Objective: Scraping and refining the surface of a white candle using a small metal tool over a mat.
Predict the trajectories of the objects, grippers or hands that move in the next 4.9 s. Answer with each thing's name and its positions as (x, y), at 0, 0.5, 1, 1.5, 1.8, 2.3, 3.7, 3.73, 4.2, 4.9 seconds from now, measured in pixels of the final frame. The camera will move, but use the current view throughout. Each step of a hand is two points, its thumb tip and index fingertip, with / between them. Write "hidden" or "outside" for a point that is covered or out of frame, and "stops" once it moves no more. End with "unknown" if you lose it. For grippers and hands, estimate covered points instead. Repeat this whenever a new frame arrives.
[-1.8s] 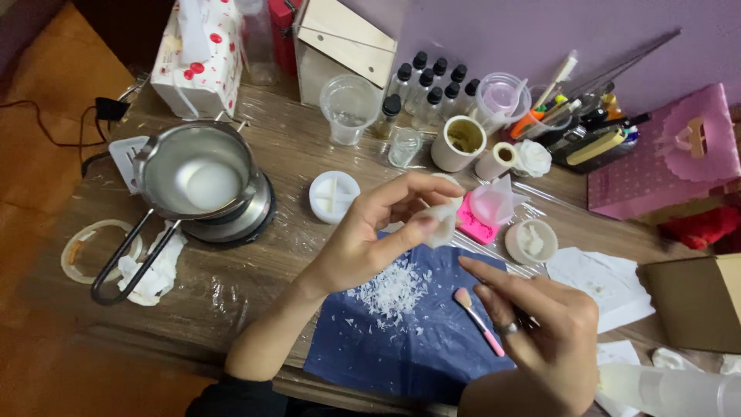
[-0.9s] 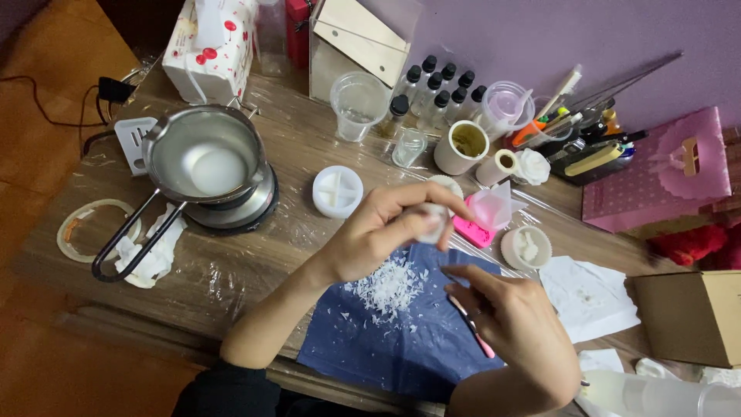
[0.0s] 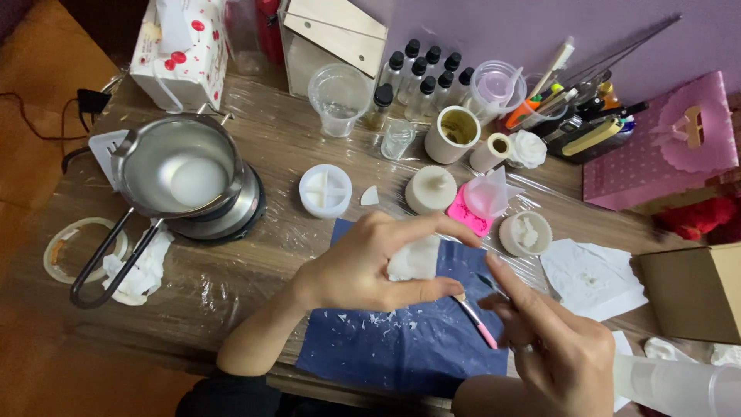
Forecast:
small white wax candle: (415, 258) (409, 262) (412, 274) (403, 279) (399, 289) (399, 290) (400, 303) stops
thin metal scraping tool: (491, 285) (469, 282) (471, 275) (471, 279) (470, 291) (476, 310) (464, 299) stops
left hand: (460, 293)/(476, 249) (449, 286)/(474, 248) (456, 305)/(470, 254) (446, 301)/(462, 267) (435, 320)/(451, 288) (435, 323)/(451, 299) (436, 320)/(453, 295) (436, 320)/(453, 295) (438, 326)/(453, 307) (439, 329)/(449, 306)
right hand: (503, 307)/(495, 263) (492, 297)/(477, 281) (498, 279)/(486, 268) (510, 278)/(489, 271) (495, 293)/(486, 284) (495, 308)/(486, 297) (496, 297)/(474, 304) (501, 296)/(475, 305) (489, 299)/(477, 302) (489, 297)/(478, 305)

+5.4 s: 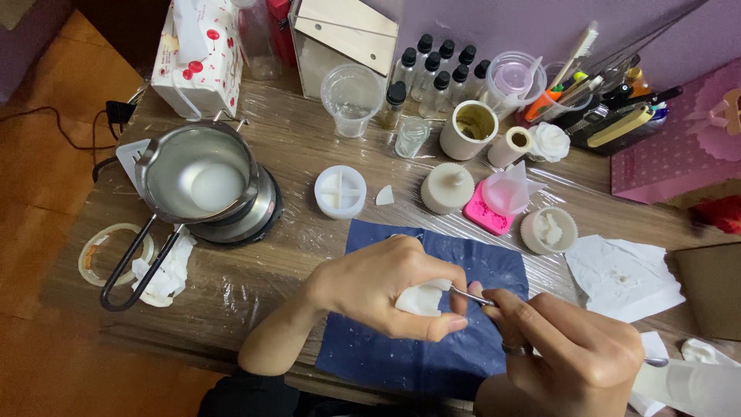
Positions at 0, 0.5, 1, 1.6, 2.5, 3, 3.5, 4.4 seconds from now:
left hand: (459, 327)/(450, 312) (458, 335)/(418, 307) (454, 327)/(433, 303) (458, 305)/(436, 291) (453, 306)/(438, 291) (452, 307)/(438, 291) (454, 314)/(434, 303) (436, 332)/(418, 315)
right hand: (507, 299)/(493, 296) (520, 309)/(476, 291) (493, 310)/(486, 296) (512, 295)/(497, 287) (504, 299)/(490, 290) (509, 293)/(490, 287) (508, 295)/(494, 286) (483, 301)/(475, 291)

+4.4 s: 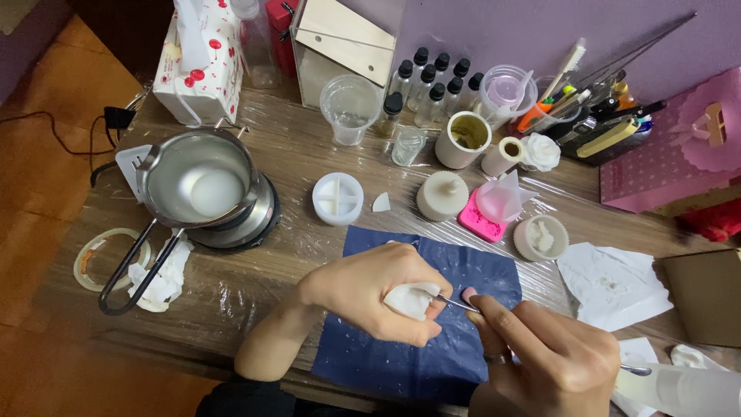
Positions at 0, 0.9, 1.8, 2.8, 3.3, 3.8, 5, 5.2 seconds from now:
small white wax candle: (410, 300) (414, 283) (406, 279) (418, 280) (402, 293) (408, 281) (437, 238) (444, 238)
thin metal scraping tool: (463, 306) (447, 289) (462, 289) (466, 266) (491, 275) (502, 287) (454, 320) (456, 316)
left hand: (434, 335)/(416, 318) (439, 287)/(429, 284) (455, 309)/(436, 283) (474, 300)/(463, 260) (451, 314)/(473, 285) (457, 308)/(453, 277) (430, 236)/(441, 214) (428, 225)/(446, 198)
right hand: (479, 304)/(472, 294) (467, 295)/(467, 292) (476, 297)/(471, 285) (481, 281)/(474, 273) (501, 283)/(494, 279) (509, 293)/(502, 286) (449, 257)/(469, 237) (441, 259)/(466, 239)

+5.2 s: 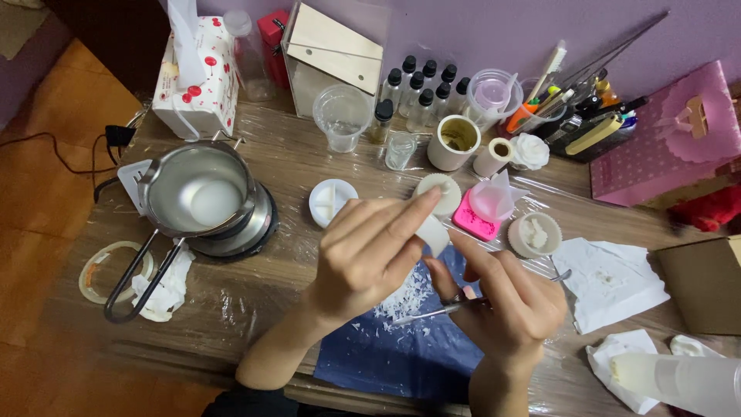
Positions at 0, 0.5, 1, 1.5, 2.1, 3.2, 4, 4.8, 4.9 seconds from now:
small white wax candle: (432, 234) (430, 247) (425, 246) (444, 272) (442, 276) (437, 238) (427, 245) (432, 254) (440, 256)
thin metal scraping tool: (447, 308) (475, 324) (469, 284) (493, 297) (498, 305) (513, 275) (506, 256) (493, 297) (481, 294)
left hand: (416, 222)/(431, 195) (427, 241)/(432, 211) (421, 244)/(442, 220) (440, 269)/(436, 237) (439, 266)/(436, 250) (440, 239)/(472, 224) (422, 248)/(462, 216) (449, 256)/(461, 218) (437, 260)/(456, 214)
right hand: (431, 254)/(454, 235) (450, 267)/(454, 238) (469, 292)/(465, 267) (442, 298)/(452, 247) (448, 289)/(448, 259) (472, 263)/(470, 221) (479, 255)/(482, 215) (440, 293)/(466, 233) (430, 285)/(453, 239)

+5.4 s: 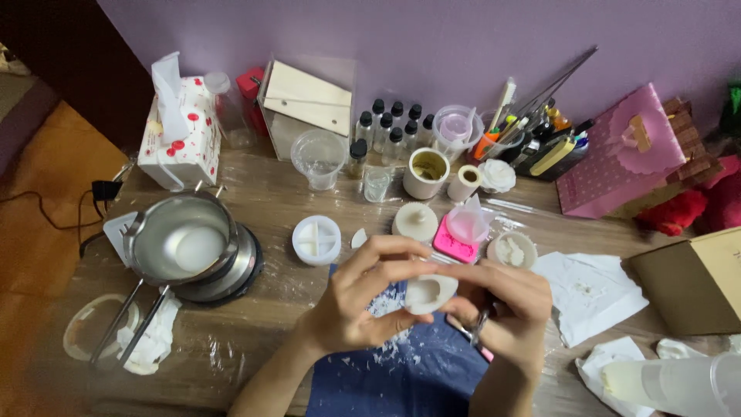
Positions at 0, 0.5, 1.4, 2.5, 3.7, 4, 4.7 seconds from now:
small white wax candle: (430, 293) (423, 289) (406, 259) (400, 283) (397, 289) (399, 286) (412, 290)
thin metal scraping tool: (484, 315) (474, 307) (457, 292) (450, 290) (434, 294) (438, 294) (450, 289)
left hand: (428, 319)/(431, 267) (435, 320)/(412, 289) (422, 285)/(417, 240) (421, 311)/(404, 255) (401, 302)/(418, 288) (404, 307)/(420, 276) (415, 319)/(430, 271)
right hand: (441, 309)/(440, 273) (446, 327)/(455, 259) (458, 291)/(453, 291) (457, 304)/(451, 289) (463, 303)/(440, 280) (468, 306)/(444, 281) (464, 290)/(460, 283)

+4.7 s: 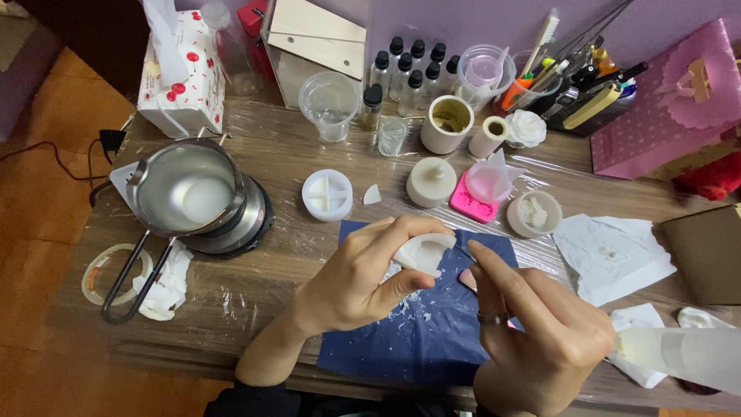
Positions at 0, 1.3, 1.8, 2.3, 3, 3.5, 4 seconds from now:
small white wax candle: (424, 253) (418, 260) (413, 241) (396, 242) (372, 243) (355, 223) (383, 238)
thin metal scraping tool: (465, 253) (454, 258) (453, 252) (439, 255) (412, 256) (394, 244) (408, 244)
left hand: (425, 284)/(444, 233) (413, 283)/(443, 239) (406, 250)/(435, 234) (396, 245)/(417, 237) (345, 239)/(385, 244) (314, 209)/(379, 220) (354, 215)/(396, 233)
right hand: (480, 255)/(477, 246) (488, 270)/(461, 255) (447, 267)/(445, 243) (506, 312)/(452, 248) (444, 271)/(429, 250) (426, 280)/(411, 233) (436, 251)/(419, 233)

